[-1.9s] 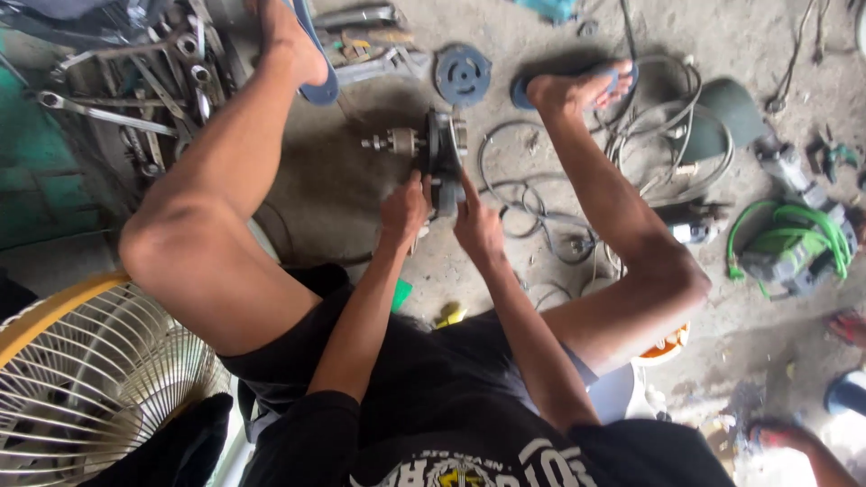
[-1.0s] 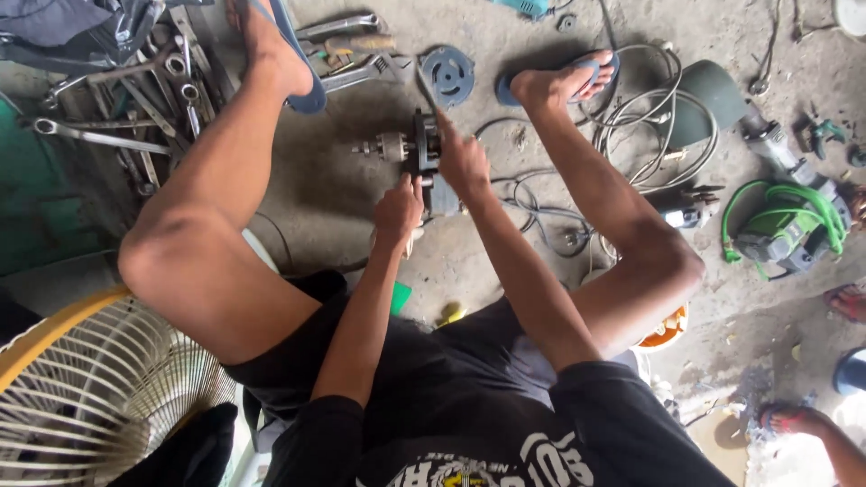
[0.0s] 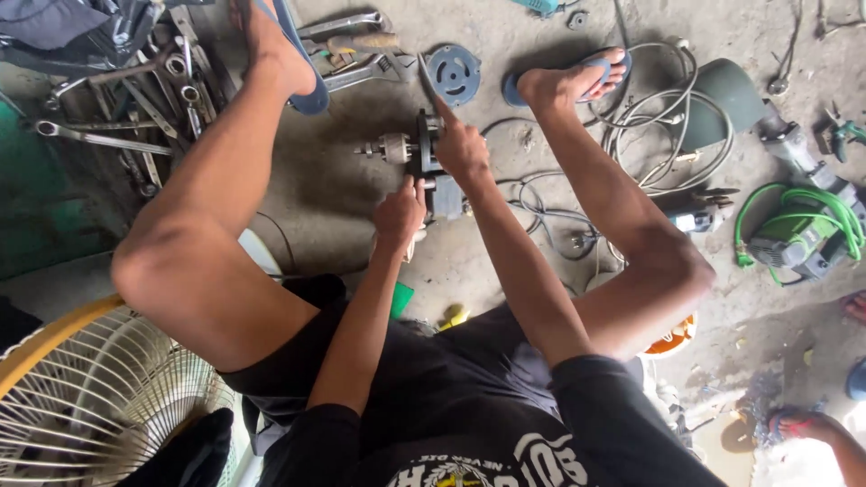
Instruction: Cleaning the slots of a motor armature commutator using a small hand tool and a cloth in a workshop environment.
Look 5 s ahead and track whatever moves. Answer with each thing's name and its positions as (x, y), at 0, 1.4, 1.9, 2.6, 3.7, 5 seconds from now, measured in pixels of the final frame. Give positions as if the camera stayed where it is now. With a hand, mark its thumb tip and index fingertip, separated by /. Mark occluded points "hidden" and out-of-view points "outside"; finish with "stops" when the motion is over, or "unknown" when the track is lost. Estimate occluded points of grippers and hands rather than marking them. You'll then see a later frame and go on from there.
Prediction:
flat metal hand file: (434, 95) (451, 155) (445, 126) (448, 166) (448, 162) (459, 163)
right hand: (445, 132)/(439, 103) (456, 201)/(452, 165) (456, 167)/(450, 134) (455, 207)/(453, 174) (453, 204)/(451, 170) (465, 204)/(461, 169)

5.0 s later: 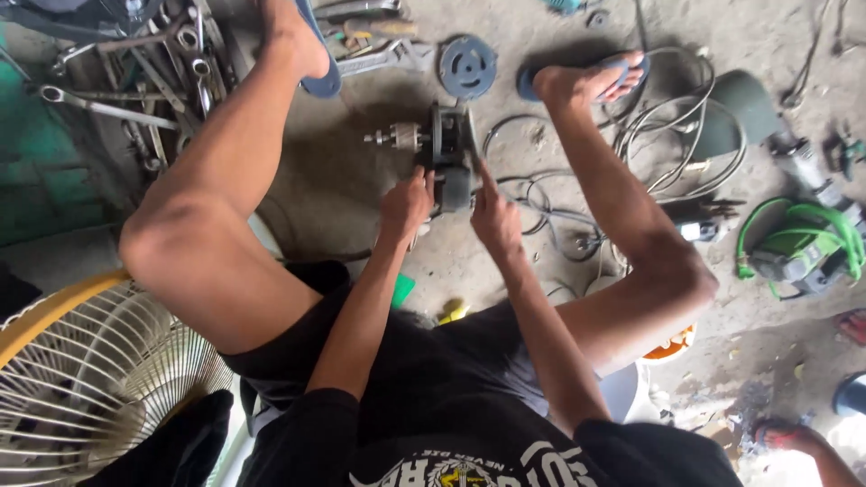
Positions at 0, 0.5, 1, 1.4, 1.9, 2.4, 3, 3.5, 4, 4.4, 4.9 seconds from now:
flat metal hand file: (476, 152) (477, 161) (476, 152) (469, 72) (456, 84) (452, 105) (452, 80) (449, 98) (465, 134) (471, 138) (473, 122)
right hand: (479, 194)/(477, 158) (477, 201)/(477, 166) (482, 186)/(479, 152) (470, 125)/(469, 92) (461, 131)/(459, 93) (458, 154)/(456, 118) (455, 133)/(456, 98) (458, 151)/(457, 113) (464, 173)/(465, 139) (475, 189)/(475, 151) (482, 161)/(479, 128)

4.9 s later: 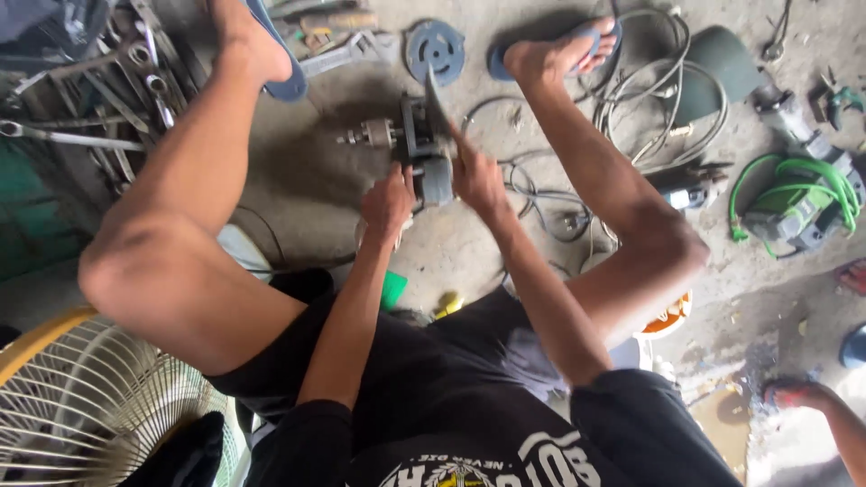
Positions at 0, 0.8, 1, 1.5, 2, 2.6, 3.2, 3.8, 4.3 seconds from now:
flat metal hand file: (442, 114) (433, 145) (420, 71) (418, 71) (423, 95) (419, 72) (417, 66) (428, 87) (437, 114)
right hand: (455, 152)/(449, 120) (446, 188)/(446, 152) (424, 119)/(426, 82) (424, 126)/(422, 90) (431, 146)/(426, 110) (426, 132)/(424, 94) (424, 127)/(421, 82) (434, 135)/(429, 100) (443, 161)/(441, 127)

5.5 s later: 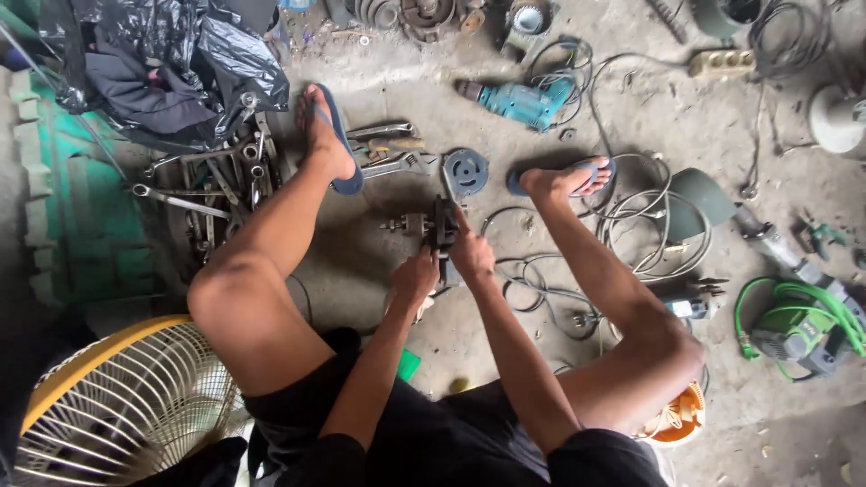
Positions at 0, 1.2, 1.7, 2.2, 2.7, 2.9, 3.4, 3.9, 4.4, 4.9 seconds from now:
flat metal hand file: (453, 202) (455, 202) (463, 226) (463, 240) (460, 237) (457, 217) (463, 235) (457, 226) (449, 202) (449, 187)
right hand: (460, 232)/(458, 207) (460, 238)/(458, 210) (463, 260)/(463, 230) (464, 272)/(464, 243) (465, 271)/(465, 240) (459, 252)/(459, 222) (466, 270)/(465, 242) (463, 258)/(461, 228) (455, 239)/(454, 211) (450, 221)/(450, 194)

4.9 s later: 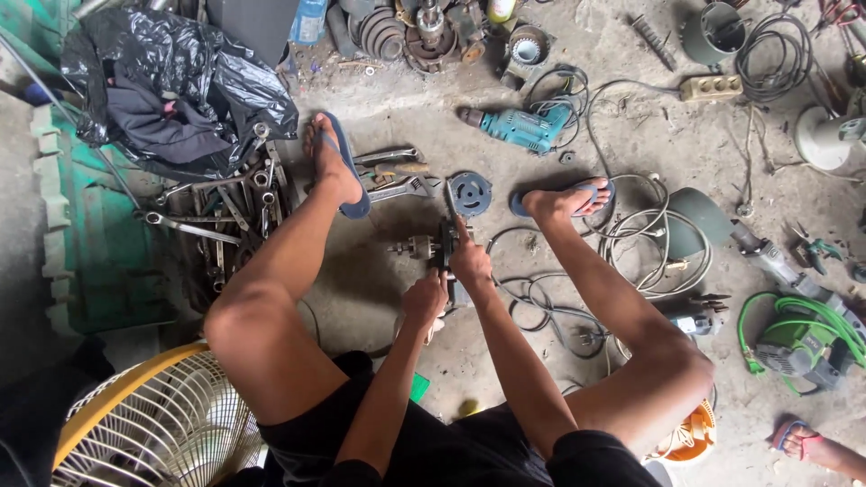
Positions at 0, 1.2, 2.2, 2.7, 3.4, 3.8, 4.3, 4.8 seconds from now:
flat metal hand file: (455, 212) (460, 228) (457, 216) (466, 253) (458, 222) (470, 274) (464, 259) (454, 217)
right hand: (456, 245)/(456, 219) (462, 261)/(461, 235) (463, 257)/(461, 229) (469, 287)/(468, 258) (465, 262)/(463, 232) (473, 309)/(472, 277) (463, 289)/(463, 254) (461, 259)/(460, 226)

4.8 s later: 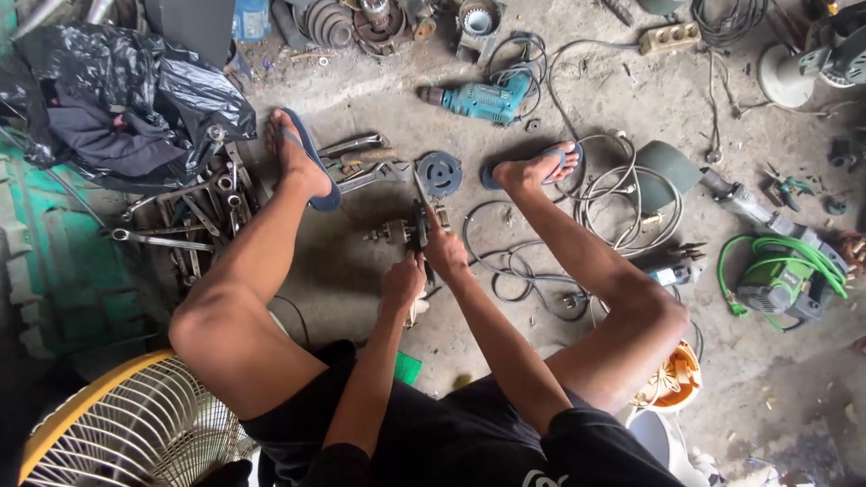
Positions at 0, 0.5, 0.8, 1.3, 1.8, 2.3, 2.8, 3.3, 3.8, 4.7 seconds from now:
flat metal hand file: (425, 203) (422, 196) (446, 260) (440, 244) (429, 211) (424, 196) (447, 213) (443, 240) (448, 254) (446, 204)
right hand: (437, 244)/(432, 211) (428, 234)/(427, 203) (452, 292)/(448, 259) (449, 279)/(441, 243) (441, 246)/(437, 216) (438, 228)/(430, 203) (452, 251)/(448, 223) (451, 274)/(446, 246) (460, 291)/(454, 261) (452, 239)/(449, 211)

